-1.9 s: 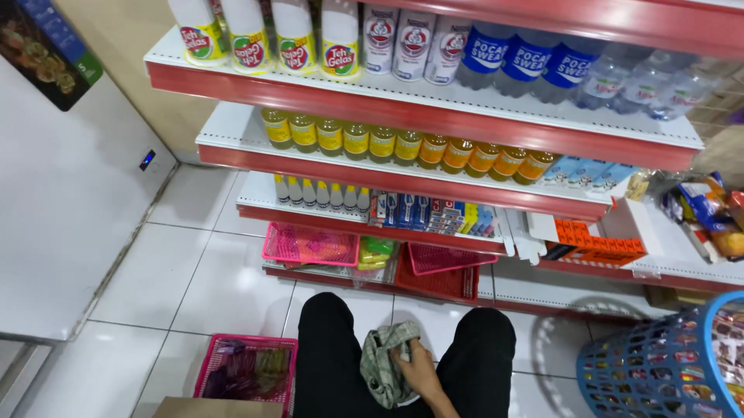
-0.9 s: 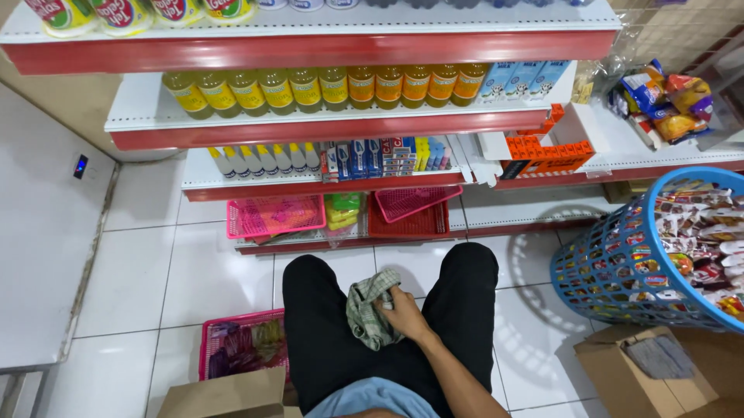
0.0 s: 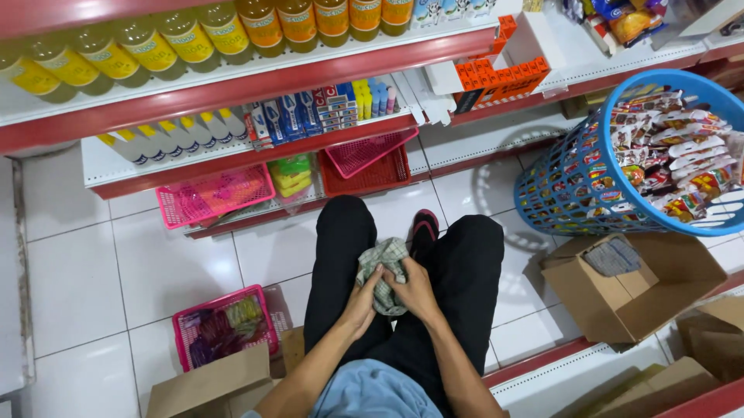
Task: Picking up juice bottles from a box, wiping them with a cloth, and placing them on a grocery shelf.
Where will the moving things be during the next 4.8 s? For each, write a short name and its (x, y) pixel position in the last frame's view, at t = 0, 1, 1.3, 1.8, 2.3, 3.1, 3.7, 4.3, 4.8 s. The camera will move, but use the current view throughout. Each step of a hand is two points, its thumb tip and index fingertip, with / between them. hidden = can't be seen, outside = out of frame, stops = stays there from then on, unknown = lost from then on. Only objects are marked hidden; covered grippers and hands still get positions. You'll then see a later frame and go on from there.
green checked cloth: (385, 272) (375, 256) (349, 246) (308, 241) (321, 226) (338, 226) (309, 250) (408, 217) (361, 262)
yellow Kispray sachet strip: (243, 313) (243, 313) (243, 313) (243, 313) (237, 306) (178, 318) (215, 280) (278, 272) (219, 276)
left hand: (382, 270)/(380, 257) (258, 286)/(262, 281) (280, 311)/(277, 315) (260, 319)/(248, 325) (264, 318)/(260, 312) (181, 303)/(189, 307) (230, 262)/(236, 253) (207, 292)/(249, 261) (103, 290)/(134, 244)
right hand: (386, 272)/(390, 260) (369, 258)/(378, 230) (346, 246)/(348, 224) (303, 244)/(308, 226) (314, 228)/(321, 211) (331, 226)/(341, 206) (316, 237)/(284, 243) (369, 240)/(351, 234) (357, 268)/(346, 251)

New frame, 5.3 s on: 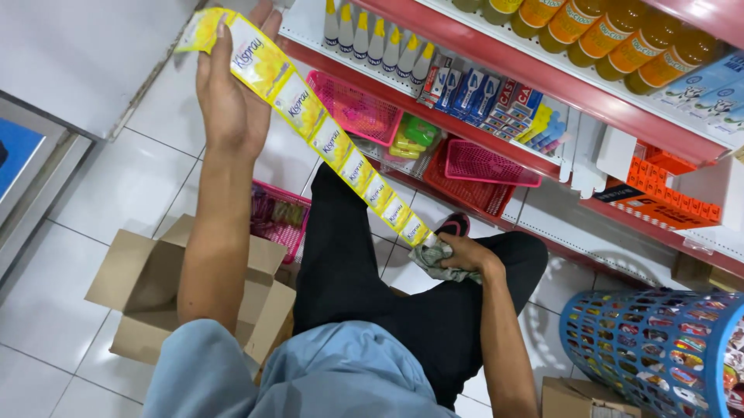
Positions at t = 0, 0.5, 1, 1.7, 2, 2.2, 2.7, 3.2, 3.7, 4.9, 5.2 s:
green checked cloth: (439, 260) (440, 266) (457, 234) (426, 264) (420, 254) (456, 241) (441, 223) (420, 223) (416, 227) (426, 254) (427, 265)
yellow Kispray sachet strip: (325, 139) (312, 145) (403, 184) (440, 208) (420, 188) (409, 194) (425, 203) (432, 189) (419, 188) (427, 199) (427, 203)
left hand: (219, 34)/(238, 7) outside (405, 123)/(437, 111) (429, 202)/(437, 182) (407, 202)/(426, 205) (400, 194)/(421, 193) (415, 209)/(439, 208) (402, 201)/(425, 191) (399, 193)/(421, 178) (424, 188)/(449, 187) (405, 177)/(435, 185)
right hand: (441, 267)/(434, 245) (442, 271)/(437, 245) (451, 234)/(459, 216) (431, 254)/(426, 230) (421, 247)/(430, 220) (462, 240)/(480, 210) (437, 224)/(449, 200) (414, 233)/(418, 204) (408, 238)/(411, 209) (422, 244)/(453, 212) (431, 245)/(432, 229)

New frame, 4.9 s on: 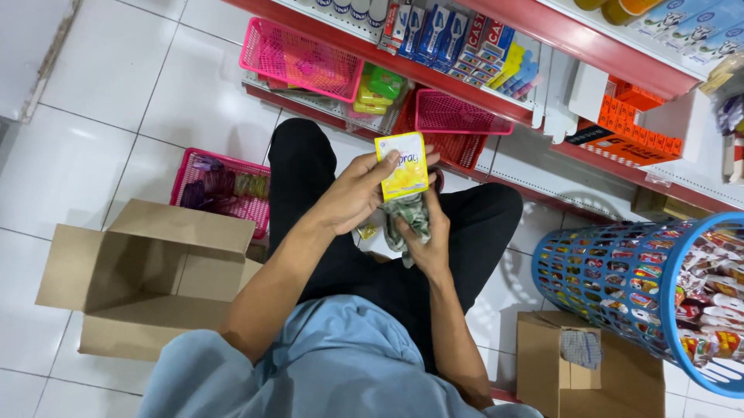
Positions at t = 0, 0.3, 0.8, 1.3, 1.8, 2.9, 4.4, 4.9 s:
green checked cloth: (406, 223) (408, 234) (399, 213) (411, 202) (416, 228) (441, 208) (395, 252) (410, 241)
left hand: (396, 154)/(424, 149) (375, 141)/(409, 146) (390, 156)/(419, 153) (384, 158)/(423, 168) (397, 168)/(418, 160) (369, 148)/(409, 148) (354, 133)/(414, 149) (350, 140)/(413, 147)
right hand: (400, 212)/(431, 175) (409, 213)/(410, 194) (395, 217)/(397, 191) (413, 192)/(422, 159) (417, 222)/(440, 178) (459, 203)/(472, 179) (421, 241)/(436, 196) (425, 225)/(429, 200)

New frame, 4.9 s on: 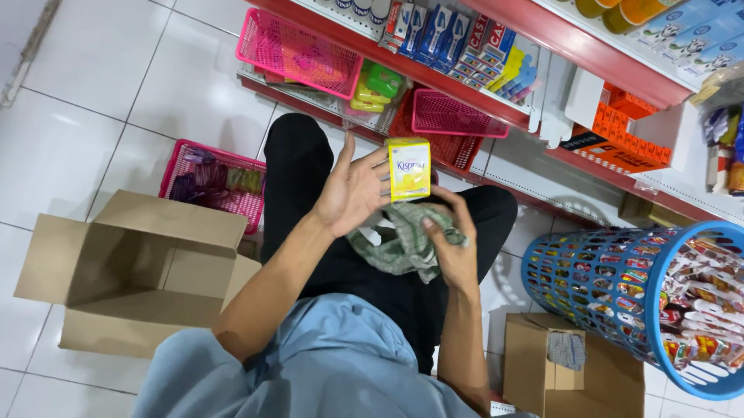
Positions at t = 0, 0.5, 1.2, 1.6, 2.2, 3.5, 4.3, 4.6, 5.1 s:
green checked cloth: (405, 238) (411, 204) (395, 203) (400, 238) (410, 209) (390, 229) (409, 196) (403, 194) (408, 219)
yellow Kispray sachet strip: (408, 170) (400, 159) (402, 147) (411, 159) (404, 154) (398, 157) (407, 153) (412, 148) (405, 143)
left hand: (348, 133)/(412, 143) (339, 142)/(403, 138) (348, 143)/(402, 136) (329, 117)/(407, 120) (339, 137)/(410, 138) (325, 118)/(397, 126) (349, 143)/(403, 135) (349, 145)/(406, 140) (327, 118)/(398, 111)
right hand: (420, 223)/(425, 197) (405, 219)/(406, 178) (397, 216)/(399, 169) (406, 229)/(425, 190) (421, 216)/(437, 180) (406, 219)/(429, 179) (400, 210)/(404, 179) (397, 208)/(398, 176) (409, 220)/(415, 191)

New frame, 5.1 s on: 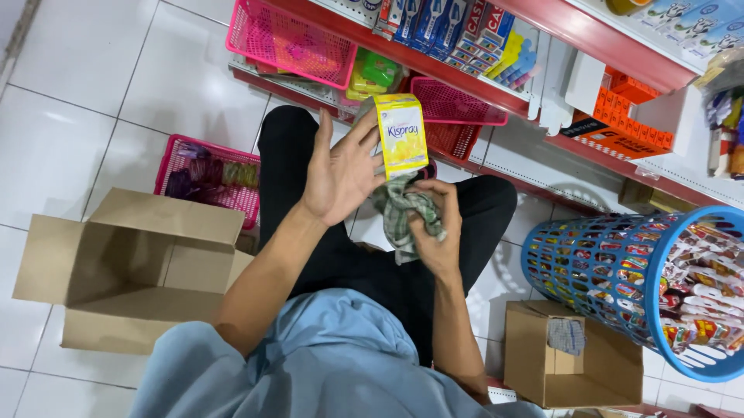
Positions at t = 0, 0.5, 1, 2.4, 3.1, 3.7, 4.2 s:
green checked cloth: (407, 212) (421, 211) (402, 201) (399, 209) (421, 180) (400, 229) (419, 202)
yellow Kispray sachet strip: (401, 135) (398, 156) (402, 149) (398, 150) (403, 169) (397, 158) (406, 153)
left hand: (320, 111)/(394, 102) (334, 129)/(407, 135) (339, 133)/(408, 133) (329, 128)/(401, 130) (361, 150)/(417, 150) (324, 121)/(395, 129) (335, 135)/(408, 133)
right hand: (409, 213)/(413, 184) (428, 207)/(433, 169) (408, 206)/(410, 168) (395, 219)/(391, 189) (414, 189)/(429, 151) (405, 215)/(411, 190) (423, 195)/(440, 165)

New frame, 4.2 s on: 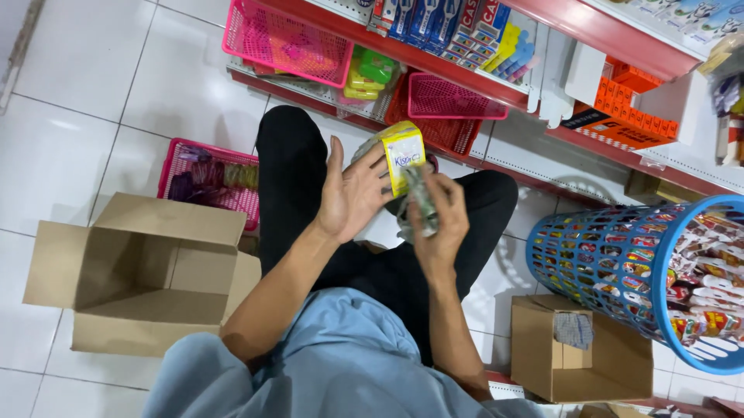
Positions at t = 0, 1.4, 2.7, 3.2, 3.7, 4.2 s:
green checked cloth: (417, 203) (402, 228) (390, 197) (403, 232) (401, 214) (415, 189)
yellow Kispray sachet strip: (402, 154) (389, 154) (396, 150) (391, 159) (392, 160) (394, 174)
left hand: (330, 139)/(404, 135) (309, 127)/(386, 121) (332, 147)/(403, 144) (314, 129)/(396, 132) (323, 138)/(401, 136) (338, 146)/(406, 143)
right hand: (421, 197)/(437, 165) (405, 216)/(422, 172) (383, 199)/(384, 173) (403, 222)/(407, 197) (404, 208)/(405, 182) (406, 194)/(410, 162)

